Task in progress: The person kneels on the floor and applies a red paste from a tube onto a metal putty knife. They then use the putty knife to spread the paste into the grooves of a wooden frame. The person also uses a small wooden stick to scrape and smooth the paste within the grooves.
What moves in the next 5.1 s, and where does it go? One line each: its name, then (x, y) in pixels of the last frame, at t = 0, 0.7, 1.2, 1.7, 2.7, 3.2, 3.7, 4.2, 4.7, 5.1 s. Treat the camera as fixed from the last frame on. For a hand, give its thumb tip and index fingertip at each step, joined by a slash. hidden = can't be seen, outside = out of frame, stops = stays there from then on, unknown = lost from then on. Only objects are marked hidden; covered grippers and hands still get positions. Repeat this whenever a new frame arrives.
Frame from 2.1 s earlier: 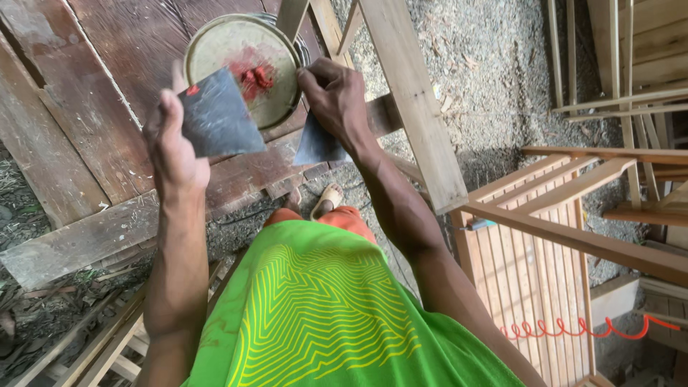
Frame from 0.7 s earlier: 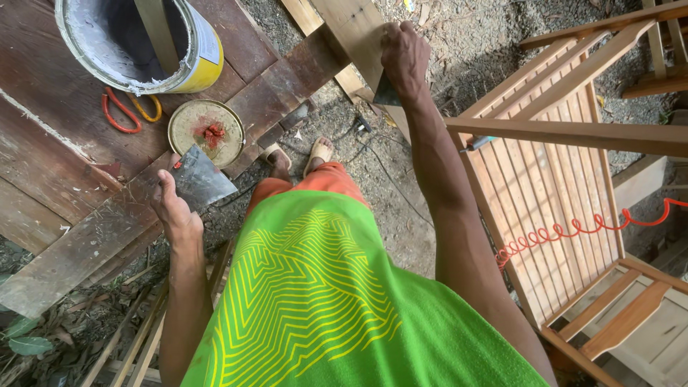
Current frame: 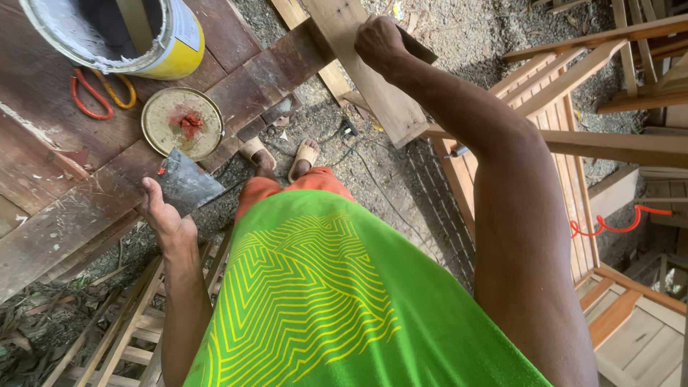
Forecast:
square metal scraper blade: (188, 183) (202, 205) (247, 180) (247, 205) (260, 202) (274, 207) (283, 206) (288, 210) (303, 199) (381, 185)
square metal scraper blade: (415, 47) (472, 46) (395, 86) (407, 54) (399, 77) (386, 68) (394, 78) (385, 68) (450, 94) (372, 119)
left hand: (141, 178)/(153, 166) (161, 207)/(173, 192) (206, 181)/(215, 165) (211, 208)/(225, 193) (226, 204)/(239, 188) (243, 209)/(256, 195) (254, 208)/(266, 194) (257, 209)/(267, 195) (273, 195)/(288, 185) (356, 167)/(363, 147)
right hand: (384, 42)/(383, 37) (483, 9)/(487, 0) (385, 25)/(379, 30) (374, 22)/(374, 35) (370, 32)/(377, 41) (365, 15)/(371, 26) (375, 24)/(378, 37) (390, 7)/(389, 13) (482, 44)/(465, 67) (408, 84)/(383, 100)

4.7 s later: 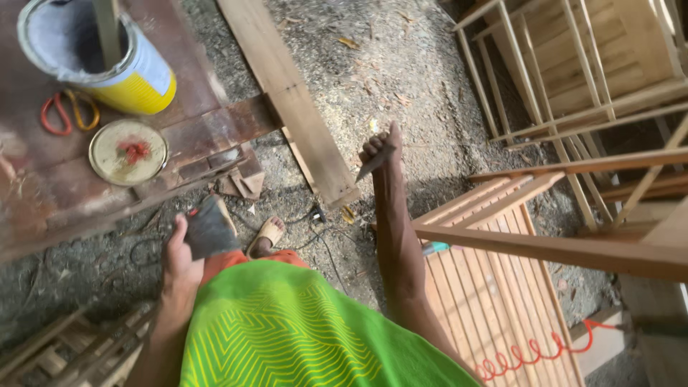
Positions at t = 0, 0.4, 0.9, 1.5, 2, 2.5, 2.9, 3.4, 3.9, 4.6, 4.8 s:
square metal scraper blade: (211, 228) (285, 219) (233, 174) (136, 139) (40, 141) outside outside outside outside (30, 24) (37, 20)
square metal scraper blade: (374, 162) (306, 176) (270, 145) (226, 105) (183, 60) (66, 42) (117, 53) (153, 53) outside outside (157, 26)
flat wooden stirring stick: (107, 28) (107, 28) (107, 28) (107, 28) (107, 28) (16, 3) outside outside outside outside outside
left hand: (178, 214)/(200, 210) (258, 190)/(276, 181) (203, 161)/(223, 171) (98, 127)/(120, 152) outside/(33, 151) outside outside outside outside outside/(23, 52) outside/(45, 24)
right hand: (398, 126)/(384, 140) (340, 151)/(317, 161) (303, 133)/(283, 151) (245, 94)/(240, 99) (148, 0)/(162, 15) outside outside outside/(138, 2) outside outside outside

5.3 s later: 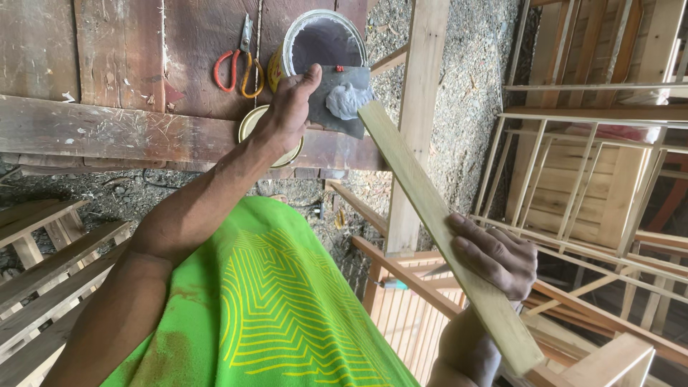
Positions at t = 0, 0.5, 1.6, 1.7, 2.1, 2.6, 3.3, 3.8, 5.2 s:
square metal scraper blade: (341, 100) (341, 103) (306, 131) (304, 148) (295, 177) (386, 228) (468, 268) (523, 208) (554, 118)
square metal scraper blade: (487, 234) (489, 261) (435, 172) (393, 124) (456, 246) (407, 312) (445, 317) (534, 226) (580, 102)
flat wooden stirring stick: (446, 231) (513, 197) (457, 103) (402, 60) hidden hidden hidden hidden hidden
left hand: (318, 61)/(337, 85) (321, 72)/(337, 96) (285, 104)/(304, 101) (281, 122)/(301, 121) (280, 152)/(295, 152) (382, 215)/(389, 210) (472, 257)/(473, 254) (522, 202)/(522, 200) (554, 108)/(550, 109)
right hand: (467, 255)/(463, 238) (548, 230)/(536, 222) (476, 100)/(469, 101) (406, 64)/(402, 60) (497, 216)/(474, 227) (423, 310)/(412, 305) (457, 315)/(453, 309) (543, 229)/(539, 224) (579, 98)/(574, 95)

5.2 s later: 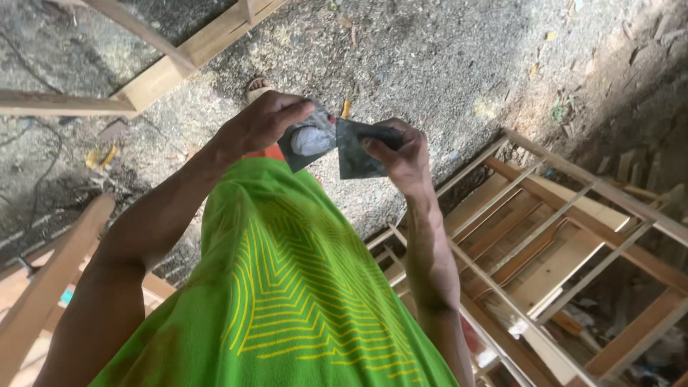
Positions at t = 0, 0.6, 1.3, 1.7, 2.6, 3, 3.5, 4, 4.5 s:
square metal scraper blade: (308, 137) (297, 45) outside outside (342, 27) (291, 56) (272, 65) (267, 60) (259, 50)
square metal scraper blade: (365, 149) (336, 38) outside outside outside (306, 28) (279, 18) (270, 29) (294, 58)
left hand: (309, 103)/(319, 120) (286, 6)/(288, 39) outside outside (306, 12)/(319, 14) (252, 47)/(273, 45) (236, 61)/(256, 53) (232, 54)/(252, 46) (230, 53)/(252, 55)
right hand: (367, 136)/(366, 129) (325, 38)/(318, 36) outside outside (365, 25)/(368, 23) (304, 58)/(293, 58) (289, 45)/(274, 45) (283, 36)/(270, 36) (304, 70)/(290, 72)

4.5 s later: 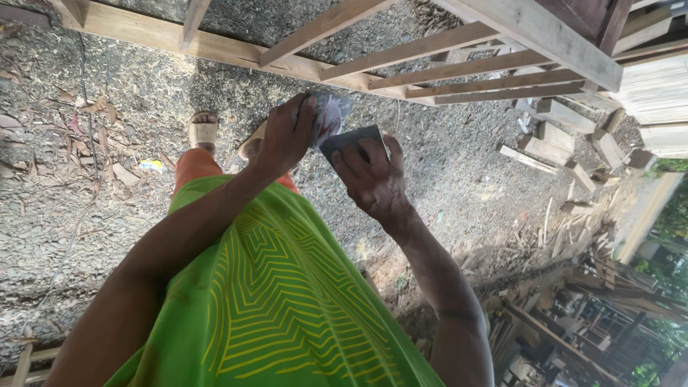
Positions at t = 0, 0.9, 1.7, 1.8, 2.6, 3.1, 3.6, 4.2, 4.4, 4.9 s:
square metal scraper blade: (327, 118) (323, 148) (312, 144) (312, 138) (313, 152) (312, 151) (302, 140) (310, 142) (312, 132) (315, 119)
square metal scraper blade: (351, 144) (364, 134) (337, 129) (339, 137) (354, 134) (342, 148) (328, 151) (344, 144) (343, 138) (335, 132)
left hand: (310, 104)/(315, 115) (304, 121)/(313, 135) (297, 120)/(306, 133) (296, 116)/(304, 127) (299, 129)/(306, 142) (301, 125)/(309, 138) (290, 122)/(299, 134) (295, 115)/(308, 127) (294, 109)/(304, 116) (297, 97)/(306, 97)
right hand: (349, 155)/(343, 149) (349, 155)/(342, 153) (334, 155)/(324, 149) (339, 153)/(328, 149) (338, 170)/(330, 162) (329, 174)/(324, 168) (324, 165)/(320, 162) (338, 161)/(334, 160) (346, 158)/(337, 152) (336, 135)/(337, 128)

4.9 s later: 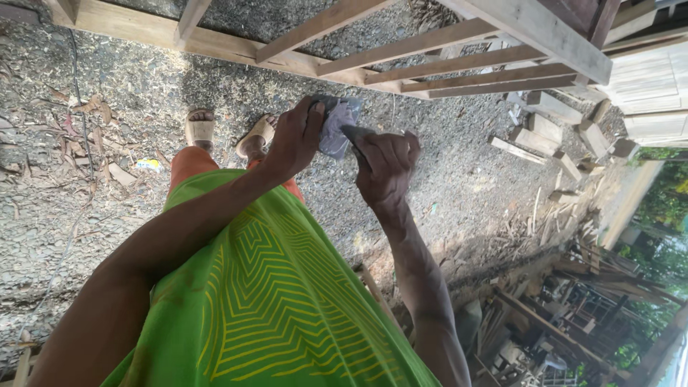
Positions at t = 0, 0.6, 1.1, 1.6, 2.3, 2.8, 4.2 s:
square metal scraper blade: (337, 126) (339, 120) (345, 118) (343, 140) (361, 139) (348, 158) (354, 154)
square metal scraper blade: (359, 140) (365, 128) (383, 140) (379, 174) (369, 173) (431, 161) (384, 206)
left hand: (321, 105)/(328, 104) (324, 101)/(339, 107) (317, 96)/(336, 101) (323, 108)/(340, 110) (343, 130)/(347, 131) (340, 141)/(338, 146) (350, 115)/(368, 128)
right hand: (360, 143)/(360, 136) (354, 150)/(361, 137) (374, 166)/(380, 151) (395, 154)/(398, 158) (385, 170)/(390, 166) (442, 176)/(444, 173) (409, 170)/(399, 179)

